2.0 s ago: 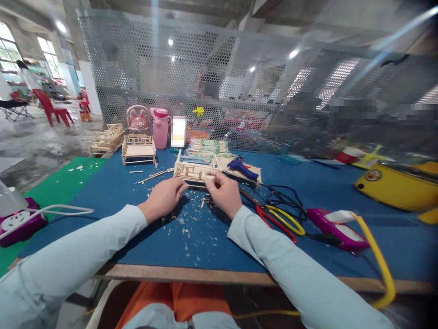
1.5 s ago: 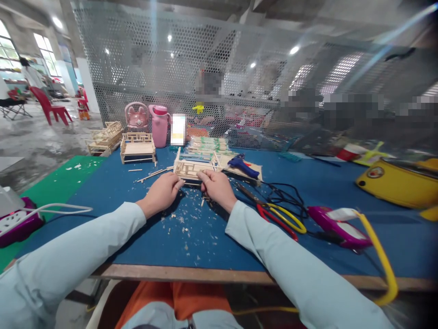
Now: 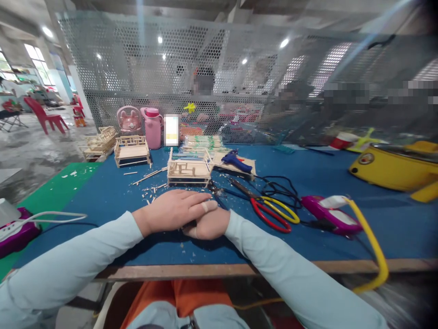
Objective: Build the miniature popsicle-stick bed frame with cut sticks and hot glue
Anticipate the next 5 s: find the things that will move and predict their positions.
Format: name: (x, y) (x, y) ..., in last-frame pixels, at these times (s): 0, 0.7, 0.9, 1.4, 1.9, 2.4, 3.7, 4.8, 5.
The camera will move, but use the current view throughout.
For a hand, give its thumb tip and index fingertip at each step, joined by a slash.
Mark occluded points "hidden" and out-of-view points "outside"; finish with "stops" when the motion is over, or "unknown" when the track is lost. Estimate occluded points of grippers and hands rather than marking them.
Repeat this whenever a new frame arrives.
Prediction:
short cut wooden stick: hidden hidden hidden hidden (184, 198) (203, 168) (197, 167) stops
left hand: (198, 211)/(215, 203) (196, 190)/(194, 186) (205, 206)/(206, 201) (168, 166)/(164, 181) (165, 173)/(168, 171) (164, 168)/(166, 173) (191, 173)/(202, 156) (194, 170)/(201, 154) (193, 169)/(201, 154)
right hand: (184, 227)/(179, 221) (210, 219)/(178, 187) (213, 237)/(171, 206) (231, 169)/(234, 171) (184, 199)/(186, 201) (205, 168)/(203, 171) (201, 172)/(199, 173) stops

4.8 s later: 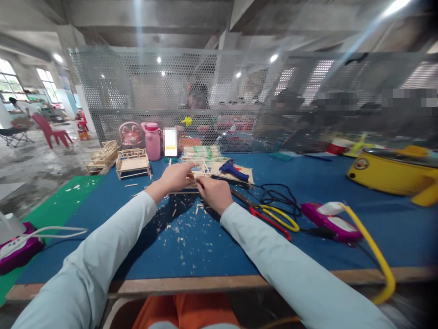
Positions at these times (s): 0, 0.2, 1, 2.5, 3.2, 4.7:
short cut wooden stick: (194, 177) (195, 177) (196, 180) (197, 179) (196, 188) (184, 197)
left hand: (192, 180)/(198, 165) (191, 180)/(198, 165) (187, 167)/(194, 151) (168, 182)/(170, 175) (168, 176)/(166, 184) (184, 205)/(180, 207)
right hand: (198, 182)/(198, 184) (198, 183)/(197, 184) (197, 182)/(197, 183) (198, 182)/(199, 184) (198, 191)/(198, 193) (185, 198)/(189, 206)

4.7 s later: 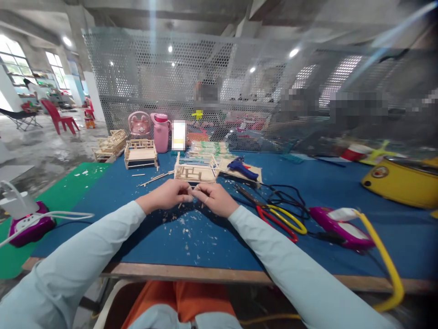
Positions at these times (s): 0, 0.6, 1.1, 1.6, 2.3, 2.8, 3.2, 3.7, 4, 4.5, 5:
short cut wooden stick: (192, 190) (193, 189) (206, 180) (207, 171) (202, 169) (202, 169) (201, 170) (201, 169) (201, 169) (208, 172) (201, 194)
left hand: (191, 198)/(188, 200) (191, 191)/(189, 193) (178, 195)/(177, 189) (188, 197)/(190, 197) (192, 175)/(202, 157) (197, 171)/(202, 156) (196, 171)/(202, 158) (189, 172)/(201, 155) (189, 173)/(201, 157) (188, 171)/(200, 152) (204, 193)/(204, 197)
right hand: (193, 191)/(196, 199) (198, 190)/(197, 194) (205, 179)/(208, 190) (208, 171)/(206, 178) (205, 171)/(201, 170) (204, 170)/(200, 171) (202, 173)/(199, 177) (204, 169)/(202, 179) (203, 170)/(202, 180) (209, 170)/(207, 178) (199, 196)/(195, 206)

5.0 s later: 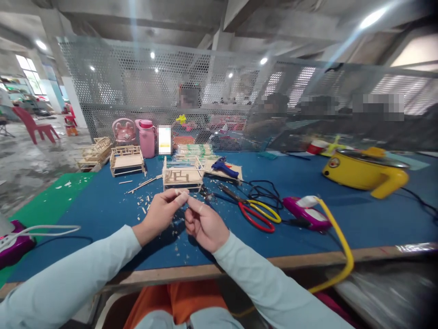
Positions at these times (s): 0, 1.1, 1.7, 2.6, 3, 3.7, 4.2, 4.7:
scissors with red and yellow handles: (249, 207) (220, 213) (209, 214) (210, 206) (206, 199) (193, 209) stops
short cut wooden stick: (186, 196) (193, 196) (191, 195) (192, 191) (190, 199) (179, 184) (182, 186) (182, 187)
left hand: (188, 194)/(189, 198) (193, 201)/(192, 214) (190, 200)/(176, 213) (186, 192)/(194, 192) (188, 196)/(188, 212) (176, 181)/(182, 195) (178, 183)/(181, 199) (180, 184)/(181, 202)
right hand: (184, 197)/(181, 207) (211, 224)/(207, 206) (196, 220)/(195, 214) (195, 200)/(195, 197) (189, 201)/(193, 191) (182, 209)/(180, 202) (187, 213)/(179, 201) (188, 206)/(176, 201)

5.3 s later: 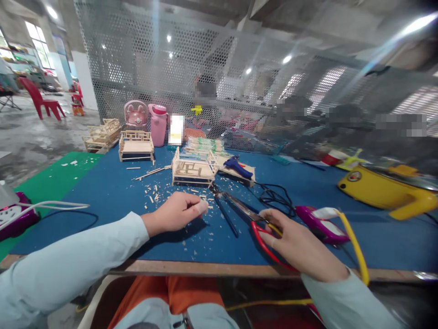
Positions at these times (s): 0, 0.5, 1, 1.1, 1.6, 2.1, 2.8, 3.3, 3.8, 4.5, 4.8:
scissors with red and yellow handles: (261, 225) (273, 217) (288, 206) (288, 206) (288, 206) (288, 206) (288, 206) (265, 208) (272, 213) (249, 212) (249, 217)
short cut wooden stick: (207, 205) (205, 200) (205, 170) (206, 168) (202, 165) (201, 166) (212, 182) (201, 195) (200, 194) (204, 199) (203, 197)
left hand: (207, 204)/(200, 220) (205, 201)/(197, 214) (203, 170)/(198, 184) (204, 167)/(197, 183) (189, 163)/(205, 151) (190, 169)/(206, 155) (200, 180)/(204, 174) (210, 195)/(203, 205) (203, 195)/(198, 206) (208, 203)/(201, 214) (207, 200)/(199, 212)
right hand: (258, 227)/(256, 217) (228, 200)/(218, 192) (209, 169)/(209, 174) (209, 165)/(208, 172) (209, 165)/(206, 171) (209, 165)/(210, 173) (217, 183)/(214, 190) (253, 206)/(254, 198) (262, 221)/(266, 201) (224, 217)/(234, 209) (240, 209)/(234, 204)

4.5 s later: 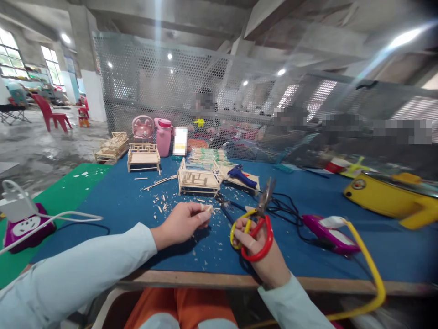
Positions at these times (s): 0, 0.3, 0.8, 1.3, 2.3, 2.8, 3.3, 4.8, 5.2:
scissors with red and yellow handles: (257, 222) (256, 227) (229, 229) (231, 234) (234, 215) (229, 218) hidden (229, 233) (230, 240)
short cut wooden stick: (211, 209) (211, 208) (207, 200) (208, 208) (215, 212) (202, 203) (206, 201) (209, 206) (210, 209)
left hand: (216, 213)/(209, 224) (215, 210)/(207, 223) (212, 204)/(204, 217) (211, 212)/(202, 223) (215, 216)/(216, 226) (205, 205)/(201, 215) (205, 204)/(197, 217) (207, 207)/(197, 221) (208, 210)/(198, 223)
right hand: (232, 228)/(241, 219) (247, 220)/(240, 214) (219, 235)/(213, 217) (219, 236)/(215, 226) (216, 208)/(216, 202) (213, 210)/(213, 210) unknown

